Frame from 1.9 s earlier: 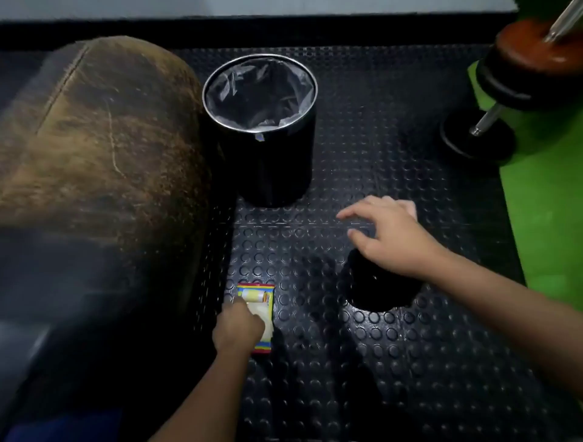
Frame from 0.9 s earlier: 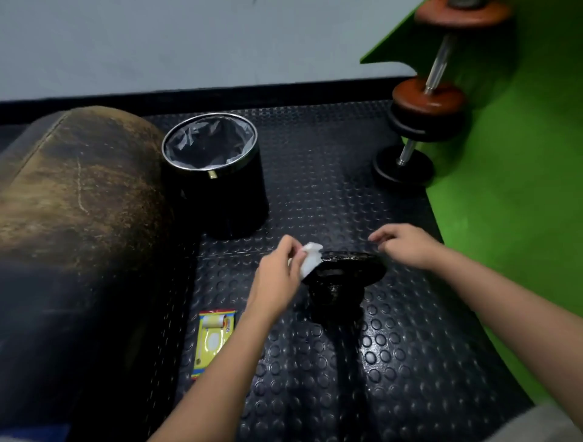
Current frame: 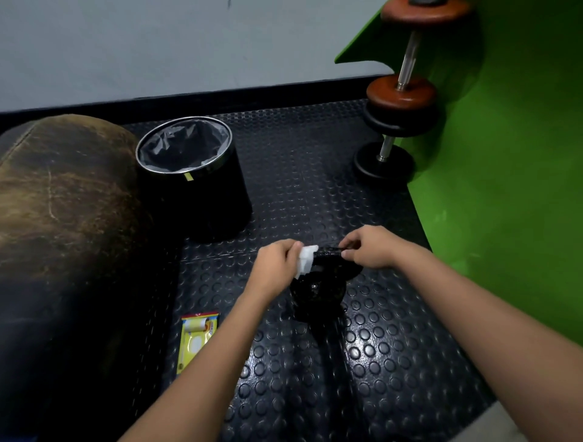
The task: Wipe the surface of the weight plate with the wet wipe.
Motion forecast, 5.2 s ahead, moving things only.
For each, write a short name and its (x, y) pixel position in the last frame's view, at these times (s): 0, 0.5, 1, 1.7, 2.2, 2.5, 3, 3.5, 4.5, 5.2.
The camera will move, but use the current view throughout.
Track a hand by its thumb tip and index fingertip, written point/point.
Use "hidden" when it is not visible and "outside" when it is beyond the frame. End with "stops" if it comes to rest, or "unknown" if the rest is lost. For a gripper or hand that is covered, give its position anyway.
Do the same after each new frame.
white wet wipe: (306, 260) (296, 274) (307, 266) (307, 254) (291, 259) (285, 256) (305, 251) (294, 252) (310, 252) (292, 257)
left hand: (295, 242)/(295, 262) (283, 258)/(283, 288) (298, 267)/(298, 258) (296, 248)/(303, 250) (288, 250)/(292, 267) (276, 251)/(282, 273) (296, 244)/(303, 258) (286, 242)/(289, 261) (302, 246)/(307, 255) (285, 251)/(296, 256)
right hand: (341, 252)/(337, 248) (341, 250)/(332, 241) (343, 257)/(342, 248) (342, 260)/(346, 250) (342, 258)/(344, 247) (343, 255)/(344, 243) stops

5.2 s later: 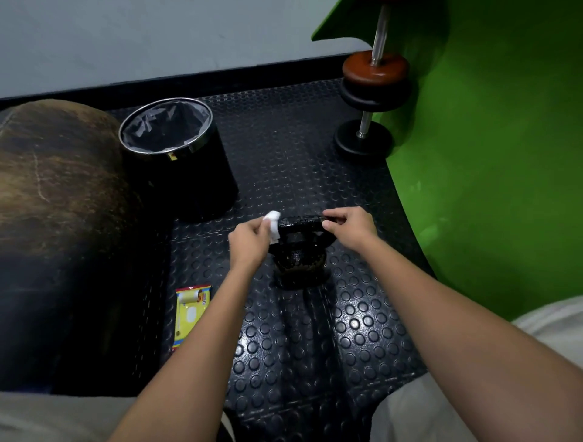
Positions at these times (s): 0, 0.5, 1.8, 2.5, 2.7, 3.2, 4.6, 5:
white wet wipe: (273, 225) (284, 221) (283, 222) (269, 228) (267, 234) (261, 244) (261, 232) (266, 229)
left hand: (266, 219)/(277, 224) (275, 213)/(280, 225) (272, 214)/(279, 214) (261, 220)/(267, 229) (258, 226)/(261, 241) (253, 238)/(263, 256) (258, 240)/(264, 229) (253, 229)/(263, 229)

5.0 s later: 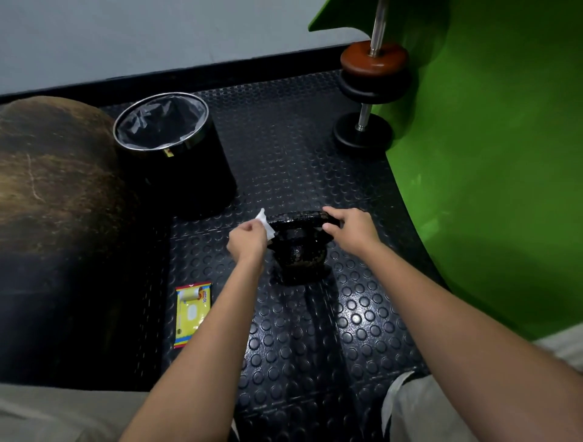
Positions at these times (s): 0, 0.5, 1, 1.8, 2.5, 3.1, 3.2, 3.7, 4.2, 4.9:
left hand: (252, 225)/(263, 225) (255, 220)/(267, 232) (265, 213)/(271, 223) (262, 217)/(270, 222) (261, 215)/(267, 215) (265, 213)/(269, 213) (258, 216)/(264, 218) (262, 215)/(270, 215) (258, 216)/(269, 223) (265, 210)/(273, 212)

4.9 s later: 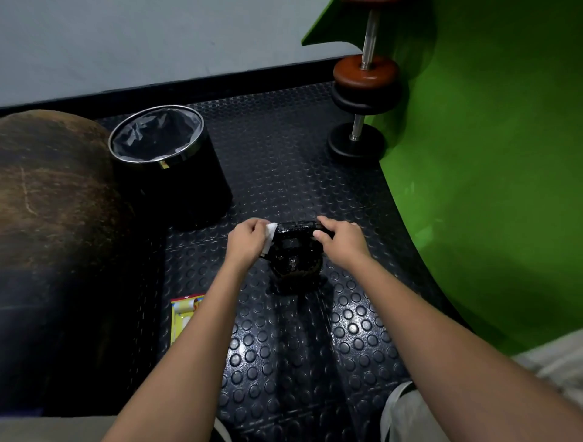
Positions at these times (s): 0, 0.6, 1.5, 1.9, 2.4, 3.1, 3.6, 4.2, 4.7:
white wet wipe: (270, 236) (259, 239) (264, 234) (276, 233) (259, 242) (256, 242) (285, 228) (269, 234) (254, 248)
left hand: (260, 221)/(269, 222) (250, 226)/(256, 243) (254, 224)/(255, 244) (268, 219)/(274, 228) (246, 235)/(256, 245) (247, 231)/(255, 246) (277, 220)/(275, 237) (260, 222)/(258, 243) (246, 236)/(255, 251)

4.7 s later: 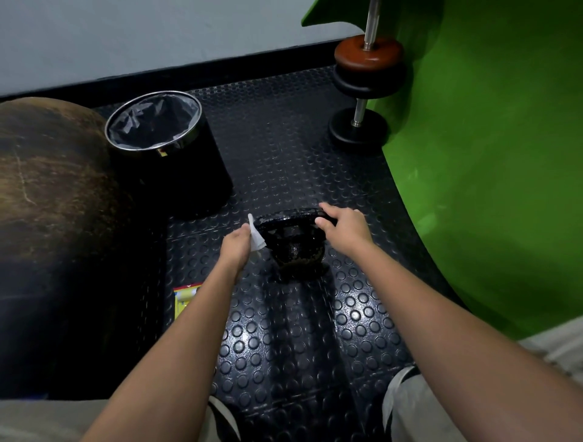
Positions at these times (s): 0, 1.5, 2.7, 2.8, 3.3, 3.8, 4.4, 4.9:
white wet wipe: (256, 236) (257, 230) (287, 214) (286, 214) (261, 227) (263, 223) (285, 215) (267, 223)
left hand: (247, 224)/(256, 239) (249, 218)/(259, 232) (281, 207)/(278, 228) (279, 205)/(278, 227) (250, 216)/(257, 236) (256, 211)/(252, 233) (276, 207)/(278, 226) (257, 212)/(261, 231)

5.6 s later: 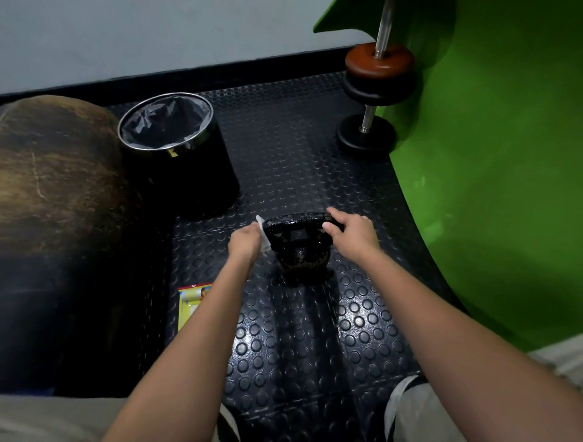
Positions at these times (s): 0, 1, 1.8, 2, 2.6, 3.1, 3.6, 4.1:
white wet wipe: (263, 235) (278, 219) (269, 229) (290, 218) (267, 237) (266, 219) (289, 217) (266, 223)
left hand: (256, 224)/(265, 237) (271, 213)/(273, 235) (259, 220)/(266, 241) (286, 209)/(288, 228) (255, 221)/(258, 247) (260, 214)/(265, 239) (281, 209)/(283, 232) (260, 215)/(258, 238)

